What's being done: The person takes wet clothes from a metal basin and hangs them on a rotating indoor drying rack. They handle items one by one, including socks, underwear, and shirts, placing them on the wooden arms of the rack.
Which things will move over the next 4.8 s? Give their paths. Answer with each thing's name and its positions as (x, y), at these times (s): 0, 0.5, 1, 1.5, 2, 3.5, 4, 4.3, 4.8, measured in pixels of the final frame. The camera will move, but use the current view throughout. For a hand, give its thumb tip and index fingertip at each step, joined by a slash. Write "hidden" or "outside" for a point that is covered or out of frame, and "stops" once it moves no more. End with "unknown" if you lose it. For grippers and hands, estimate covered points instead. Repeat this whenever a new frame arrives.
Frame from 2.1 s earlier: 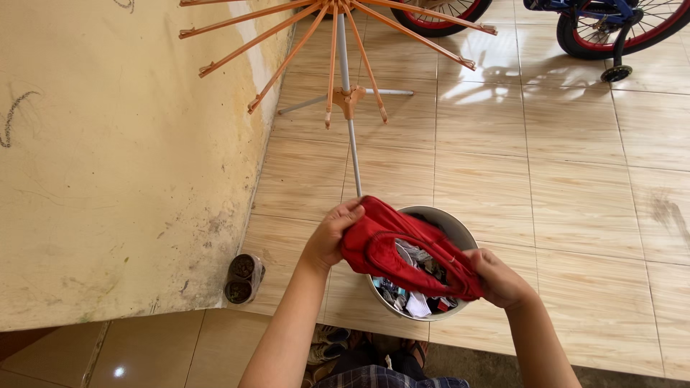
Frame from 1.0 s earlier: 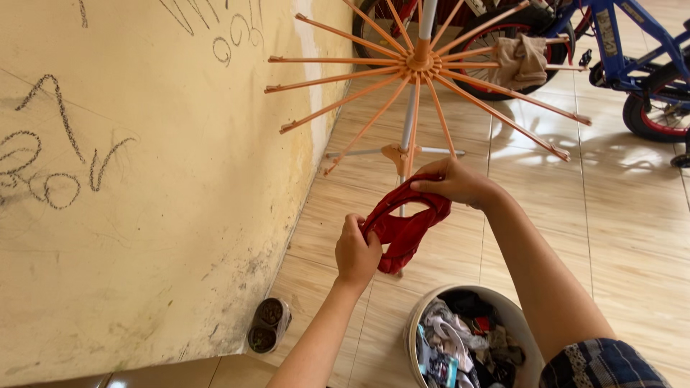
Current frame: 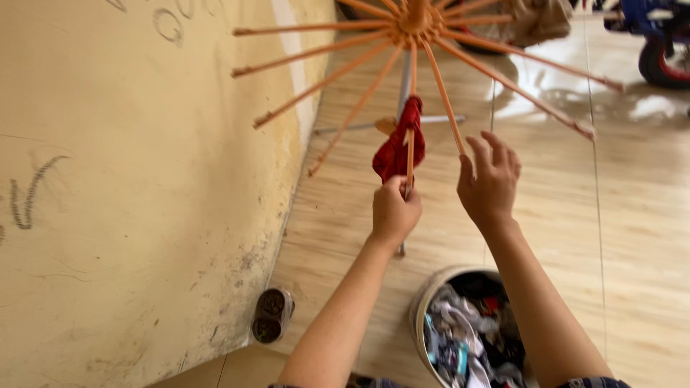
blue and grey patterned sock: (448, 350) (448, 350) (432, 312) (475, 271) (539, 292) (479, 161) (467, 186) stops
white sock with black sole: (479, 375) (479, 375) (479, 375) (479, 375) (479, 375) (479, 375) (479, 375) (479, 375) (470, 295)
round laundry basin: (477, 332) (485, 322) (479, 311) (501, 277) (500, 285) stops
left hand: (417, 185)/(412, 178) (434, 308)/(410, 293) (431, 338)/(427, 324) (442, 284)/(436, 271) (534, 307)/(532, 298) (450, 169)/(437, 165) (417, 206)/(425, 215) (447, 263)/(447, 262) (457, 289)/(455, 285)
right hand: (465, 159)/(471, 142) (497, 315)/(500, 309) (463, 333)/(455, 309) (487, 286)/(486, 276) (548, 303)/(546, 297) (474, 169)/(477, 155) (497, 197)/(491, 191) (465, 285)/(465, 272) (490, 292)/(490, 285)

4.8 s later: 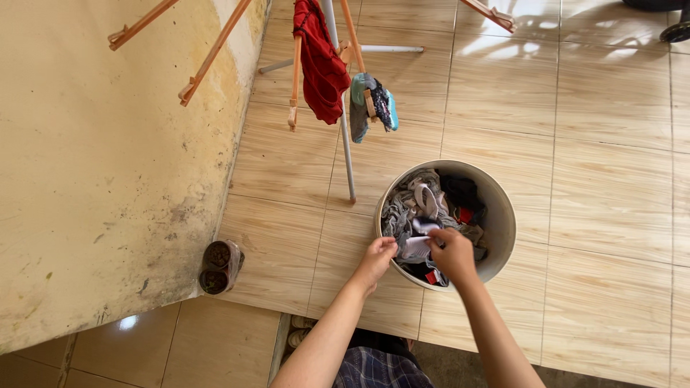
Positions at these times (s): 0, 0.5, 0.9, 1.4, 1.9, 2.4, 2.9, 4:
white sock with black sole: (418, 247) (472, 265) (437, 223) (255, 112) (271, 85) (287, 108) (291, 124) (291, 124)
left hand: (397, 240)/(398, 236) (441, 217)/(431, 222) (420, 234)/(410, 217) (288, 116)/(299, 115) (294, 98)/(287, 90) (308, 128)/(302, 114) (328, 176)/(336, 178) (454, 281)/(448, 225)
right hand: (430, 242)/(431, 235) (446, 263)/(458, 240) (425, 219)/(424, 206) (290, 117)/(291, 92) (323, 81)/(332, 70) (325, 129)/(341, 103) (404, 189)/(403, 183) (481, 250)/(489, 238)

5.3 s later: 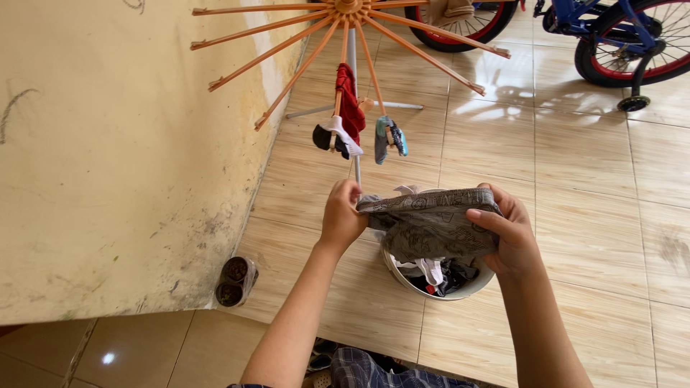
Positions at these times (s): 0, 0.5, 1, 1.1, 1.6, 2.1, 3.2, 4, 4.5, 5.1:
grey underwear: (431, 221) (402, 244) (374, 253) (385, 247) (388, 245) (372, 243) (371, 248) (390, 254) (393, 249) (382, 241)
left hand: (378, 195)/(364, 193) (363, 218)/(374, 221) (405, 263)/(402, 255) (413, 273)/(409, 264) (372, 260)/(376, 248) (370, 232)/(365, 235) (384, 244)/(389, 243) (385, 282)/(383, 269) (402, 287)/(406, 267) (384, 284)/(388, 271)
right hand: (471, 212)/(478, 206) (465, 209)/(463, 205) (384, 257)/(381, 249) (384, 255)/(381, 247) (375, 260)/(372, 252) (362, 266)/(365, 268) (379, 264)/(376, 256) (384, 242)/(394, 236) (382, 240)/(391, 236) (374, 238)/(382, 238)

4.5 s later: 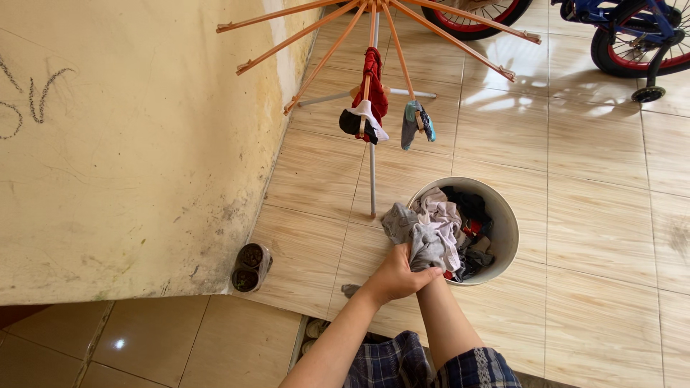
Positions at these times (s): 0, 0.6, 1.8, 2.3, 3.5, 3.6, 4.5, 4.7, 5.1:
grey underwear: (418, 235) (408, 228) (374, 229) (355, 214) (287, 181) (286, 172) (323, 125) (330, 98) (338, 88)
left hand: (438, 270)/(440, 251) (421, 267)/(424, 255) (362, 223)/(363, 214) (339, 235)/(325, 231) (233, 262)/(219, 269) (228, 242)/(220, 251) (252, 172)/(249, 172) (263, 139)/(263, 137) (302, 100)/(290, 89)
right hand: (401, 228)/(410, 224) (394, 226)/(401, 226) (358, 221)/(344, 186) (330, 172)/(341, 186) (298, 80)/(301, 82) (299, 66)/(297, 65) (358, 30)/(359, 33) (357, 21)/outside (381, 61)/(390, 49)

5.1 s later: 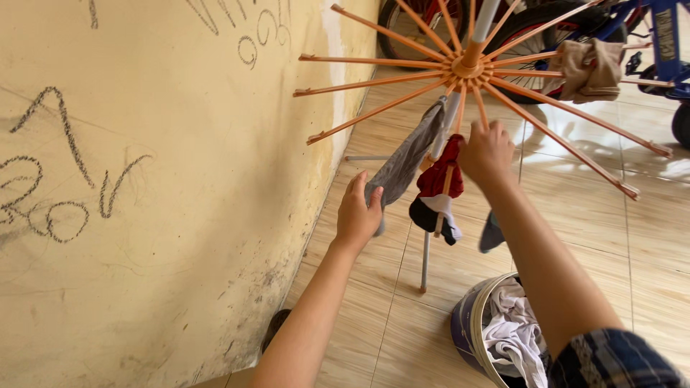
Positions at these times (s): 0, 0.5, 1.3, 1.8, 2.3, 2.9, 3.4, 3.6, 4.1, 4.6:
grey underwear: (405, 162) (425, 196) (465, 265) (472, 249) (454, 254) stops
orange rotating drying rack: (468, 69) (469, 76) (481, 132) (475, 122) stops
left hand: (379, 188)/(364, 173) (423, 203)/(420, 209) (490, 297)/(482, 302) (482, 327)/(459, 301) outside outside/(490, 385) outside/(526, 376) outside/(526, 380) outside/(512, 378) (585, 371)/(559, 349)
right hand: (464, 146)/(476, 133) (502, 173)/(502, 162) (571, 226)/(560, 205) (634, 302)/(630, 288) outside (524, 383)/(524, 380) (562, 330)/(561, 314) (546, 351)/(538, 331) (537, 334)/(536, 328) (590, 353)/(583, 349)

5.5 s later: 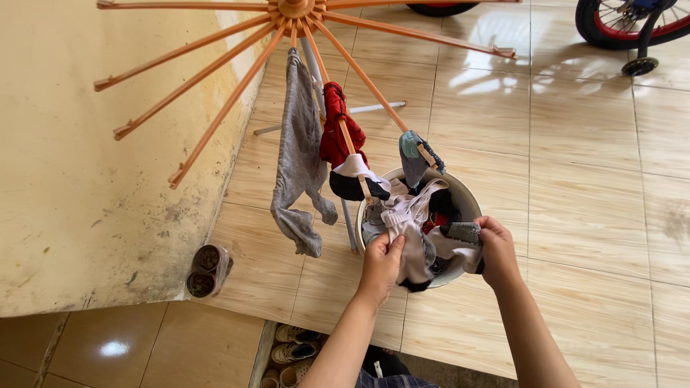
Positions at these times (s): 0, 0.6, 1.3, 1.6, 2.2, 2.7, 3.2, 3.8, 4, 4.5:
white sock with grey sole: (412, 253) (363, 282) (220, 285) (198, 281) (209, 219) (225, 162) (222, 185) stops
white sock with grey sole: (458, 246) (409, 289) (310, 249) (235, 300) (247, 259) (237, 216) (232, 226) (266, 208) (283, 231) (445, 219)
left hand: (405, 235)/(412, 230) (376, 260)/(382, 252) (222, 267)/(248, 232) (183, 268)/(224, 230) (164, 222)/(176, 214) (208, 157)/(203, 150) (193, 194)/(201, 176) (256, 214)/(265, 218) (260, 218)/(267, 217) (403, 204)/(401, 194)
right hand: (473, 229)/(468, 228) (379, 264)/(381, 236) (292, 224)/(295, 200) (204, 268)/(227, 226) (217, 242)/(235, 238) (205, 177)/(223, 179) (208, 197)/(229, 194) (255, 210)/(269, 200) (327, 240)/(332, 238) (460, 189)/(459, 188)

